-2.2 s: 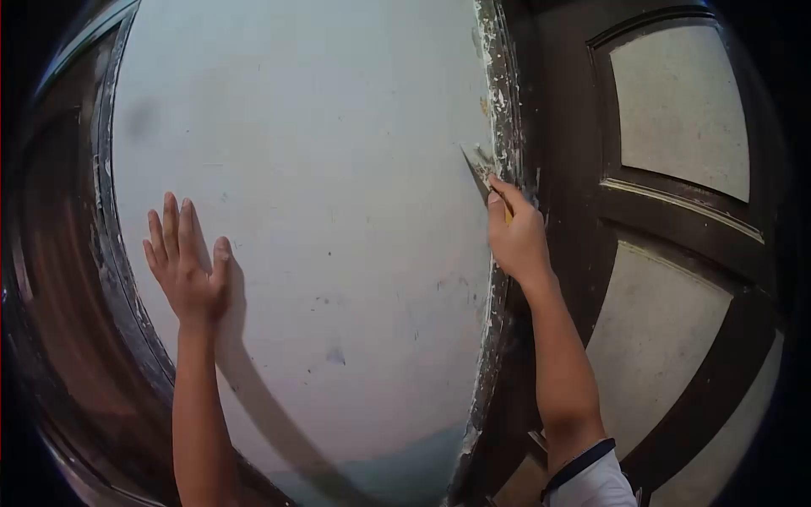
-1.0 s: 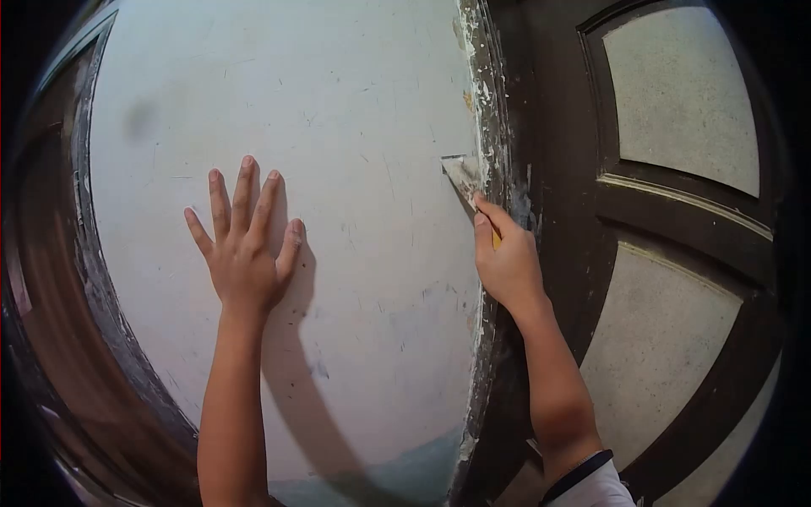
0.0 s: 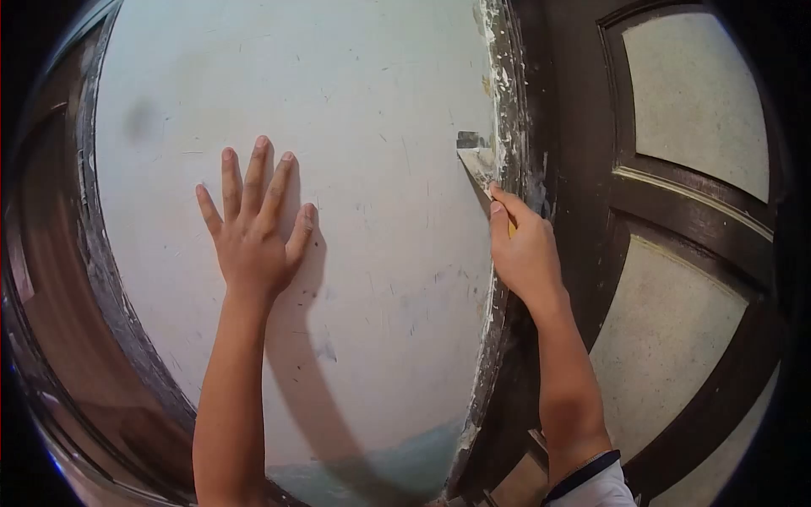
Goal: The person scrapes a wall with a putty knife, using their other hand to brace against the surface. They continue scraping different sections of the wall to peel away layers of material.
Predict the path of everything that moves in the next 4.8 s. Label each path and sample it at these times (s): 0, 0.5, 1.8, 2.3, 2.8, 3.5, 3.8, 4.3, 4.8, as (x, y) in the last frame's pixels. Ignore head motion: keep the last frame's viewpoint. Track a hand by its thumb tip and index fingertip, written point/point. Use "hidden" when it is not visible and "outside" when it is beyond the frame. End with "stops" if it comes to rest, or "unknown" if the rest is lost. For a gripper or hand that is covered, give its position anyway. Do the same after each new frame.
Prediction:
putty knife with yellow handle: (490, 186) (492, 182) (486, 171) (485, 165) (492, 161) (490, 170) stops
right hand: (498, 202)/(493, 188) (500, 195)/(496, 184) (495, 187)/(488, 172) (494, 185)/(489, 167) (500, 184)/(495, 165) (497, 191)/(491, 172) (494, 186)/(488, 166) (497, 186)/(494, 166) (489, 189)/(489, 169)

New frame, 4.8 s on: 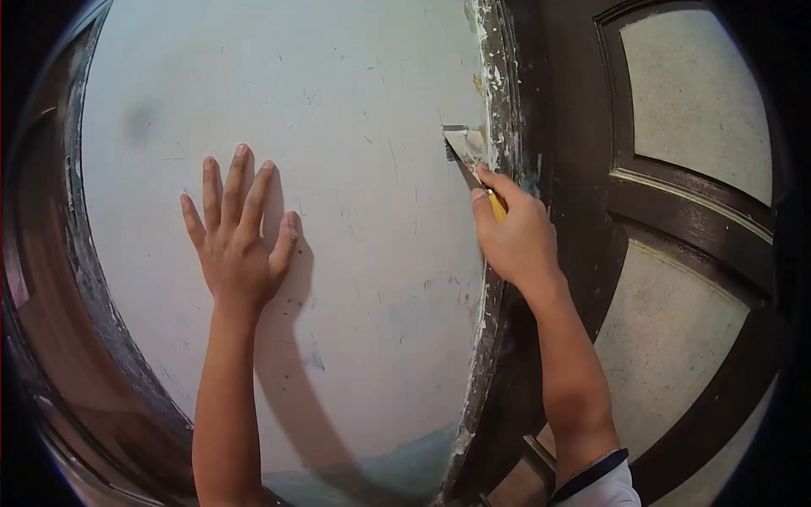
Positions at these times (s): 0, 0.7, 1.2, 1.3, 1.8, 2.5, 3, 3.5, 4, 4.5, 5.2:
putty knife with yellow handle: (478, 170) (476, 166) (477, 165) (474, 170) (471, 172) (466, 170) (462, 169) (459, 168) (455, 165) (457, 174) (467, 176)
left hand: (280, 214)/(269, 165) (281, 213)/(268, 166) (279, 214)/(263, 167) (278, 217)/(264, 168) (279, 216)/(264, 166) (256, 225)/(248, 177) stops
right hand: (481, 193)/(481, 172) (483, 190)/(478, 174) (482, 191)/(475, 168) (481, 194)/(474, 171) (479, 198)/(472, 175) (473, 194)/(468, 176) (466, 191)/(461, 172) (466, 191)/(459, 173) (462, 190)/(457, 169) (465, 196)/(461, 176) (474, 195)/(467, 176)

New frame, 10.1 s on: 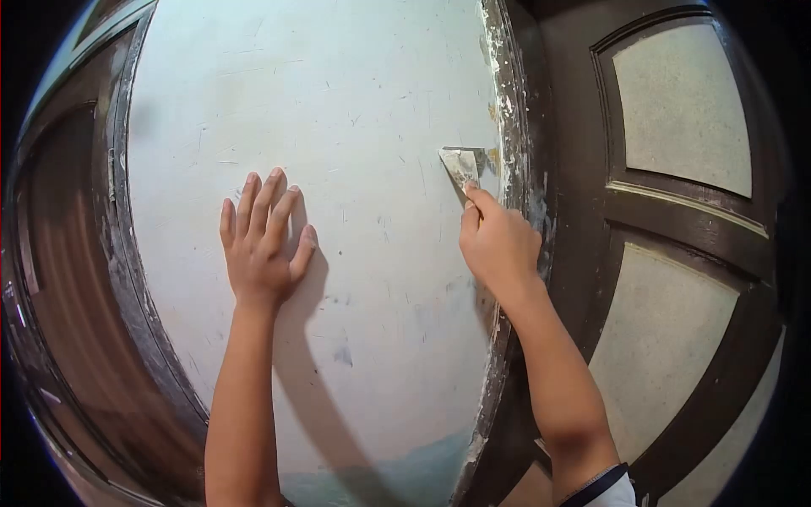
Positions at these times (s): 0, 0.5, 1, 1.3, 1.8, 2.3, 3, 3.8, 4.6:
putty knife with yellow handle: (470, 186) (469, 186) (478, 191) (478, 194) (475, 190) (471, 187) (490, 200) stops
right hand: (474, 208)/(470, 192) (475, 207)/(471, 188) (491, 212)/(481, 197) (488, 216)/(479, 197) (481, 213)/(475, 192) (478, 210)/(474, 190) (496, 217)/(489, 199) stops

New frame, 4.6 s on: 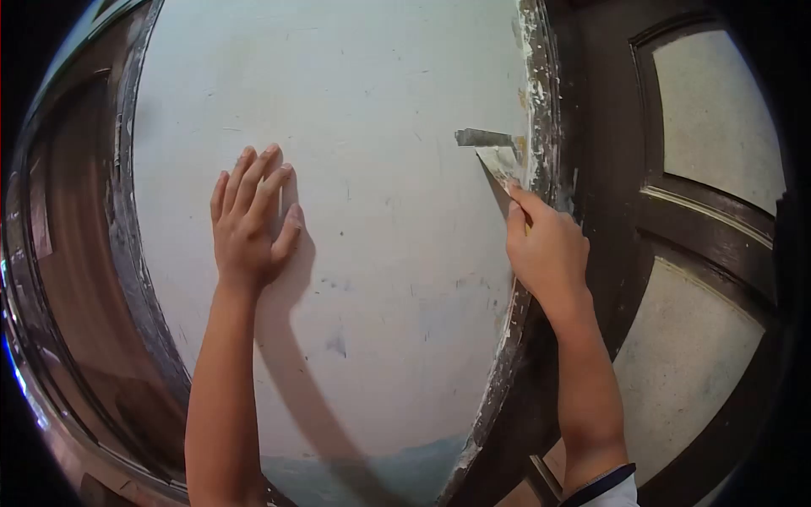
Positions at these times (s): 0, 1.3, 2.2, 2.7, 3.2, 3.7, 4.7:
putty knife with yellow handle: (511, 185) (506, 182) (501, 180) (498, 181) stops
right hand: (517, 207)/(512, 188) (511, 208)/(506, 188) (507, 207)/(501, 185) (503, 205)/(497, 183) (501, 209)/(497, 188) stops

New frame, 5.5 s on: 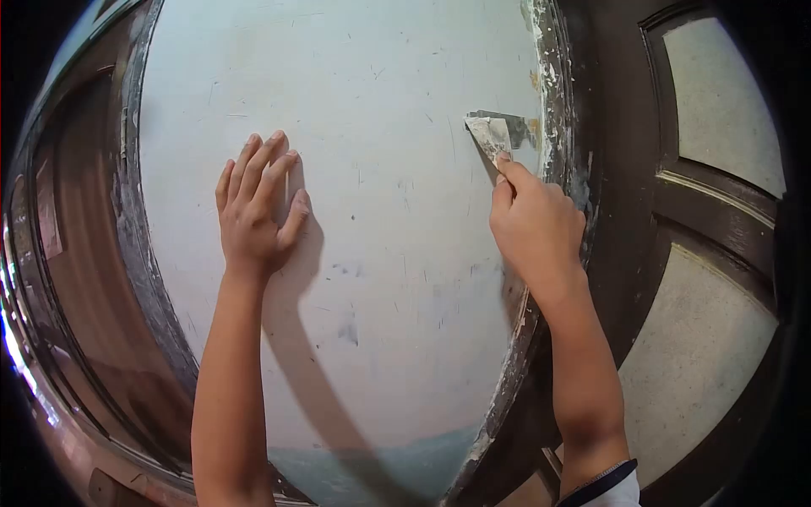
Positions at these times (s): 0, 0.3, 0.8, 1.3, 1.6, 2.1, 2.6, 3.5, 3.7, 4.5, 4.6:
putty knife with yellow handle: (502, 158) (499, 156) (500, 155) (499, 151) (500, 152) (499, 153) (499, 152) (511, 159) (529, 159) (528, 154) (522, 158)
right hand: (507, 183)/(504, 163) (504, 181)/(501, 162) (506, 176)/(501, 157) (505, 172)/(500, 155) (507, 175)/(502, 159) (505, 172)/(502, 156) (504, 172)/(501, 157) (507, 178)/(516, 161) (524, 174)/(536, 184) (530, 166)/(526, 175) (527, 168)/(523, 177)

